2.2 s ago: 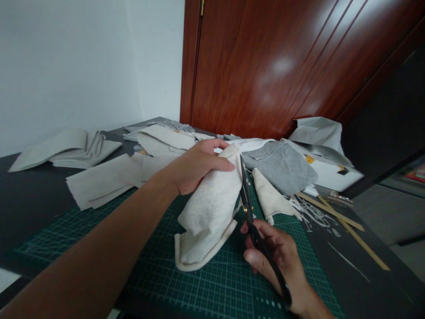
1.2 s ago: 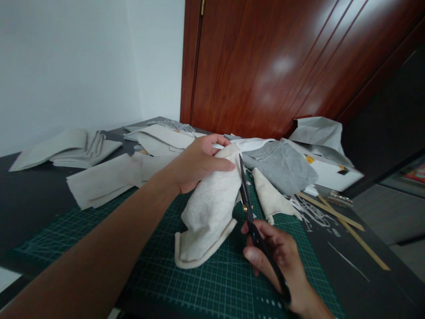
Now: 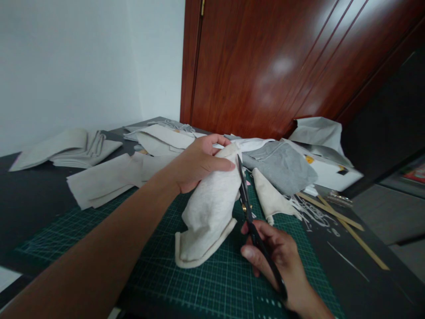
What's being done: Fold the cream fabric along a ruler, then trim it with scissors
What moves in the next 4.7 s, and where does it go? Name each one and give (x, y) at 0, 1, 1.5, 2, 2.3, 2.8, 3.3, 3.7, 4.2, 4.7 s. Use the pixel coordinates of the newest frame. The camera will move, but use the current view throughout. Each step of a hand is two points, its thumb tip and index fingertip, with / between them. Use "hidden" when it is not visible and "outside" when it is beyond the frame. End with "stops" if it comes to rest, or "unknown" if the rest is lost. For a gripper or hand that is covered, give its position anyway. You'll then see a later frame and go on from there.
cream sewn fabric piece: (211, 206) (211, 206) (211, 204) (208, 198) (210, 191) (212, 192) (206, 194) (208, 195) (209, 202) (209, 206)
left hand: (240, 171)/(234, 150) (239, 170)/(234, 150) (232, 157)/(225, 150) (229, 157)/(222, 143) (226, 142)/(224, 148) (227, 145)/(218, 142) (227, 148)/(222, 147) (236, 158)/(224, 143) (239, 172)/(230, 152) (242, 176)/(235, 154)

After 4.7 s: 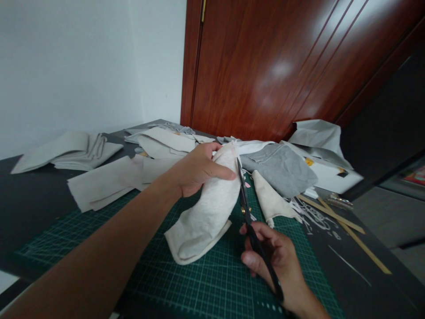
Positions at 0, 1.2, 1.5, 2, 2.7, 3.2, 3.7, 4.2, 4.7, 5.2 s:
left hand: (242, 179)/(234, 157) (239, 169)/(235, 155) (240, 171)/(234, 154) (242, 173)/(234, 154) stops
right hand: (235, 259)/(239, 239) (241, 260)/(240, 239) (249, 267)/(242, 240) (248, 260)/(240, 236) (242, 259)/(241, 239) (237, 256)/(242, 240) (234, 256)/(242, 241) stops

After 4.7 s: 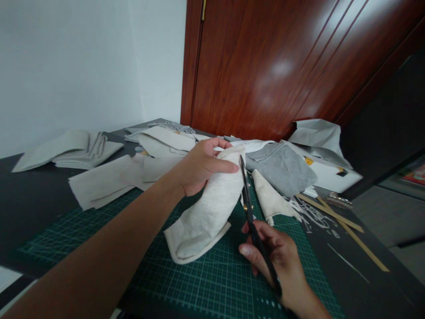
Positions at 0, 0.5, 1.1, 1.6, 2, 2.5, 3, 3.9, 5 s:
cream sewn fabric piece: (211, 210) (211, 210) (211, 208) (207, 206) (206, 204) (203, 206) (203, 209) (204, 214) (206, 215)
left hand: (244, 171)/(235, 151) (243, 172)/(234, 152) (234, 152)/(228, 150) (234, 152)/(227, 148) (227, 145)/(228, 151) (231, 143)/(226, 155) (240, 166)/(233, 149) (245, 173)/(237, 156) (242, 169)/(242, 167)
right hand: (233, 255)/(242, 238) (233, 254)/(241, 238) (234, 250)/(242, 235) (233, 250)/(240, 236) (233, 250)/(240, 237) (230, 256)/(239, 238) (232, 256)/(240, 238) (235, 252)/(241, 234) (242, 255)/(241, 234)

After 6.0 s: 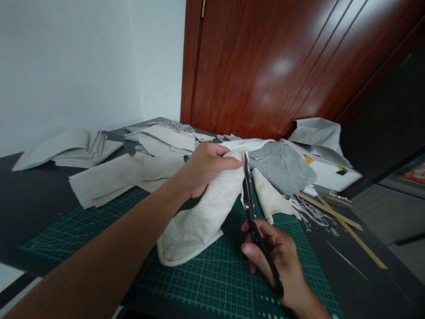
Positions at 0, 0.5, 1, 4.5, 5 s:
left hand: (243, 168)/(242, 166) (242, 167)/(241, 166) (243, 167)/(241, 166) (247, 158)/(238, 175) (247, 161)/(237, 176)

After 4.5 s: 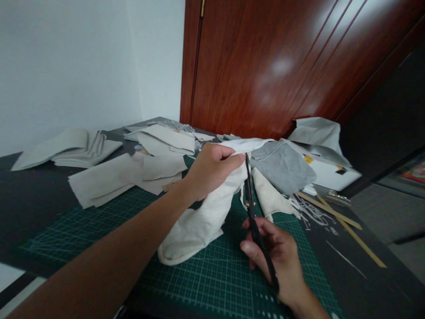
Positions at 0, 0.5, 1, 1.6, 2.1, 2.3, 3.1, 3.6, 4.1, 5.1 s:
cream sewn fabric piece: (207, 215) (207, 216) (207, 217) (208, 216) (210, 220) (211, 220) (211, 220) (211, 220) (221, 226) (224, 226)
black tailor scissors: (252, 219) (252, 218) (252, 219) (251, 220) (255, 218) (256, 219) (257, 219) (257, 216) (296, 175) (306, 166)
left hand: (246, 157)/(237, 174) (247, 161)/(237, 175) (249, 165)/(241, 175) (247, 161)/(244, 169) (254, 171)/(250, 181) (254, 171)/(250, 182) (255, 172)/(250, 183) (253, 172)/(248, 181) (265, 184)/(248, 199) (256, 208)/(254, 200)
right hand: (234, 246)/(242, 232) (233, 245)/(241, 231) (236, 247)/(241, 228) (236, 247)/(239, 228) (241, 243)/(242, 227) (241, 242)/(244, 229) (239, 239)/(245, 232) (239, 237)/(245, 230) (270, 194)/(278, 191) (281, 186)/(289, 178)

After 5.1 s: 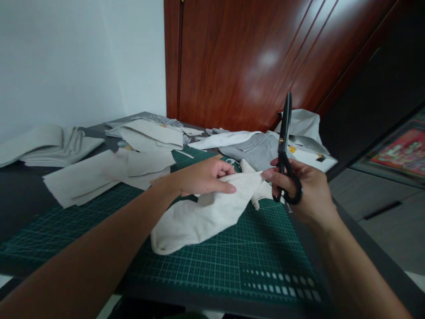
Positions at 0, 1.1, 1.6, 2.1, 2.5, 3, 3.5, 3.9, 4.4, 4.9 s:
cream sewn fabric piece: (211, 214) (228, 209) (255, 198) (239, 195) (240, 201) (237, 205) (226, 215) (228, 216) (231, 215) (232, 216)
black tailor scissors: (283, 152) (263, 163) (271, 166) (265, 170) (267, 169) (272, 168) (264, 170) (271, 169) stops
left hand: (239, 194)/(238, 187) (240, 166)/(234, 175) (253, 178)/(259, 189) unknown
right hand: (261, 173)/(270, 166) (249, 182)/(254, 176) (259, 175)/(257, 177) (242, 188)/(253, 178) (243, 188)/(255, 177) (254, 188)/(257, 179) (240, 201)/(252, 181) (247, 191)/(257, 178) (258, 180)/(258, 178) (257, 180)/(257, 177)

